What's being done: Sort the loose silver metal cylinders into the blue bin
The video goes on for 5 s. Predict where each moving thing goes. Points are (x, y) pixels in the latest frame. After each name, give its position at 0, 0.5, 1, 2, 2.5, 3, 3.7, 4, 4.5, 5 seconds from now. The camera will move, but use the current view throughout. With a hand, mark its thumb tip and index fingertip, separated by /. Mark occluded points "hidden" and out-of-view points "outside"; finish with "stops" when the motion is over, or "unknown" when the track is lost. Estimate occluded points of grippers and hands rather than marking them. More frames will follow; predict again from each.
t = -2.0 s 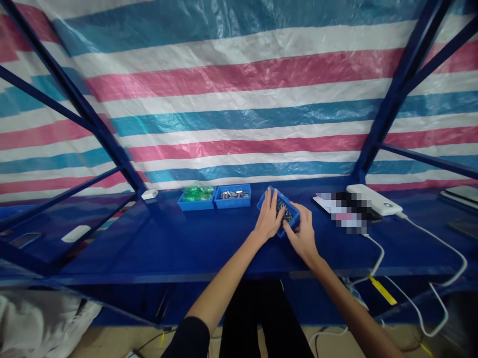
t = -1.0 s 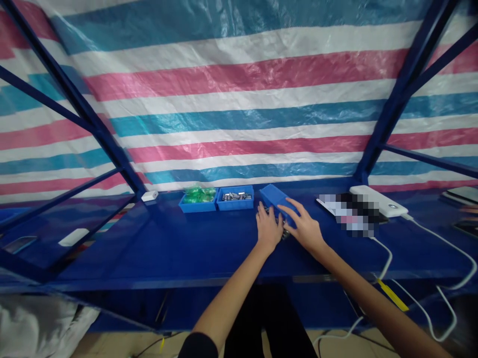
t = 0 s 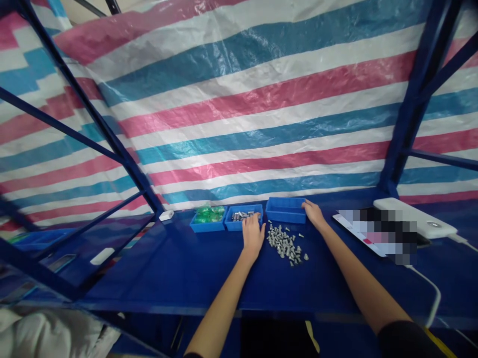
blue plastic bin: (243, 217) (242, 232) (240, 244) (253, 239) (248, 235) (244, 233) (246, 227) (257, 214) (244, 198) (247, 210)
bunch of silver metal cylinders: (242, 215) (241, 229) (244, 242) (259, 236) (250, 238) (245, 237) (239, 236) (248, 236) (247, 246) (247, 246)
left hand: (263, 223)/(261, 215) (263, 237)/(263, 236) (260, 248)/(262, 251) (253, 247)/(256, 233) (251, 235)/(248, 225) (246, 236)/(249, 229) (249, 241)/(248, 227) (254, 239)/(244, 220) (247, 212)/(254, 207) (248, 217)/(254, 214)
right hand: (303, 205)/(301, 199) (300, 206)/(299, 197) (265, 237)/(268, 224) (261, 253)/(273, 231) (254, 261)/(254, 236) (252, 261)/(243, 239) (257, 254)/(246, 233) (263, 225)/(268, 199) (280, 219)/(279, 212) (298, 217)/(291, 214)

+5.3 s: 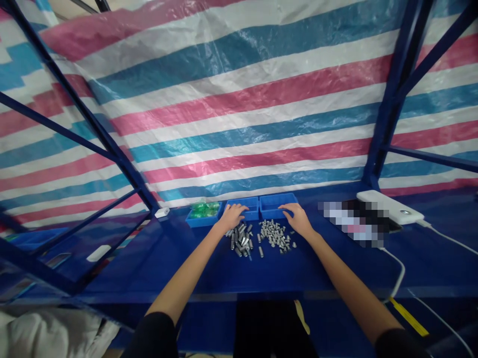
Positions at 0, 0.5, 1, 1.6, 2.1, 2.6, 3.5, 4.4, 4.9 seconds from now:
blue plastic bin: (204, 216) (201, 218) (180, 233) (201, 255) (200, 232) (200, 215) (195, 200) (204, 211) (202, 208)
bunch of green plastic packets: (205, 210) (202, 211) (179, 224) (199, 244) (195, 248) (203, 242) stops
left hand: (243, 214)/(247, 210) (218, 217)/(217, 218) (200, 227)/(200, 230) (195, 258)/(194, 246) (191, 242)/(191, 238) (192, 246)/(188, 239) (207, 210)/(209, 211) (234, 209)/(237, 207) (220, 204)/(211, 203)
right hand: (285, 211)/(278, 208) (285, 215)/(277, 211) (257, 223)/(254, 223) (208, 247)/(220, 238) (206, 252)/(201, 234) (208, 231)/(211, 212) (268, 213)/(265, 210) (270, 209)/(264, 208) (274, 207)/(268, 205)

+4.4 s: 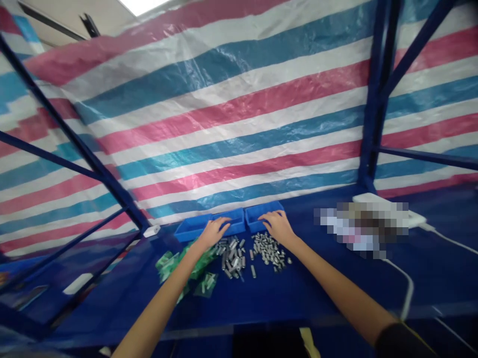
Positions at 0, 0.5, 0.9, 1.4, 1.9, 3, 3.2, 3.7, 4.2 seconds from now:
bunch of small metal screws: (270, 251) (270, 251) (270, 251) (270, 251) (270, 251) (274, 252) (269, 253) (254, 247) (255, 246)
left hand: (227, 224)/(230, 221) (213, 218)/(203, 217) unknown
right hand: (264, 222)/(258, 221) (268, 219)/(262, 217) (270, 218)/(262, 219) (271, 220)/(263, 220) (269, 221)/(262, 220) (287, 264)/(276, 237) (274, 272)/(265, 240) (254, 259)/(247, 236) (255, 255)/(253, 242)

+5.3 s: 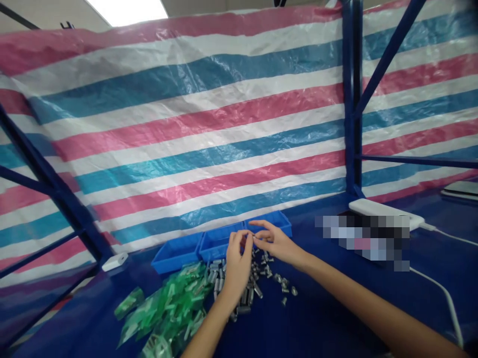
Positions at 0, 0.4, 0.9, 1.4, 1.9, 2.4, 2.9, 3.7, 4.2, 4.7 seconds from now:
bunch of small metal screws: (264, 266) (264, 266) (264, 266) (267, 267) (273, 264) (267, 275) stops
left hand: (252, 236)/(256, 238) (252, 236)/(259, 239) (260, 244)/(260, 240) (314, 320)/(300, 292) (276, 267)/(278, 268) (270, 258)/(271, 255) (256, 238)/(256, 248) (249, 236)/(254, 252) (274, 260)/(273, 256) (271, 264)/(268, 264)
right hand: (251, 241)/(248, 227) (254, 239)/(249, 230) (259, 235)/(254, 238) (265, 229)/(262, 214) (299, 280)/(284, 253) (275, 260)/(272, 259) (259, 247)/(254, 238) (254, 243)/(252, 241) (267, 227)/(266, 228) (269, 225)/(266, 213)

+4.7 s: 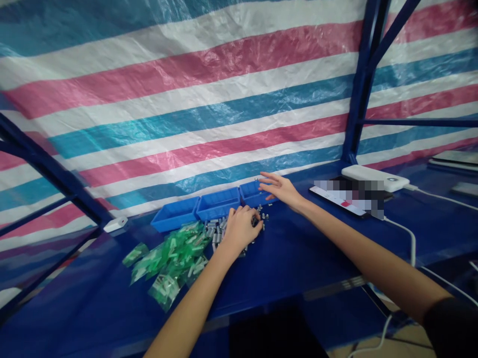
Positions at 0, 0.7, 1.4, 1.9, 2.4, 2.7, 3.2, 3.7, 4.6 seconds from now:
left hand: (262, 221)/(259, 221) (254, 205)/(254, 205) (247, 197)/(246, 197) (241, 197)/(243, 199) (237, 200)/(240, 199) (238, 201)/(242, 200) (244, 199)/(243, 208) (250, 198)/(251, 213) (252, 200)/(255, 205)
right hand: (261, 187)/(259, 177) (256, 197)/(253, 193) (249, 197)/(244, 195) (256, 192)/(255, 187) (272, 209)/(266, 206) (273, 212)/(266, 208) (255, 209)/(253, 202) (249, 207)/(249, 198) (251, 200)/(250, 190)

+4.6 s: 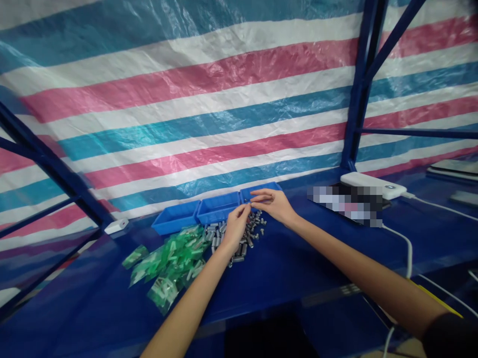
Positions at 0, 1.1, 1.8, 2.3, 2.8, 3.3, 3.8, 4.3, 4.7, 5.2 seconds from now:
left hand: (252, 204)/(255, 210) (270, 227)/(269, 226) (252, 218)/(251, 222) (250, 216)/(250, 222) (254, 222)/(252, 224) (257, 223)/(257, 221) (254, 211)/(253, 209) (248, 204)/(252, 207) stops
right hand: (252, 205)/(250, 195) (262, 200)/(259, 197) (255, 221)/(252, 215) (258, 229)/(254, 222) (257, 219)/(257, 217) (264, 216)/(259, 216) (255, 204)/(253, 199) (251, 209)/(247, 202) stops

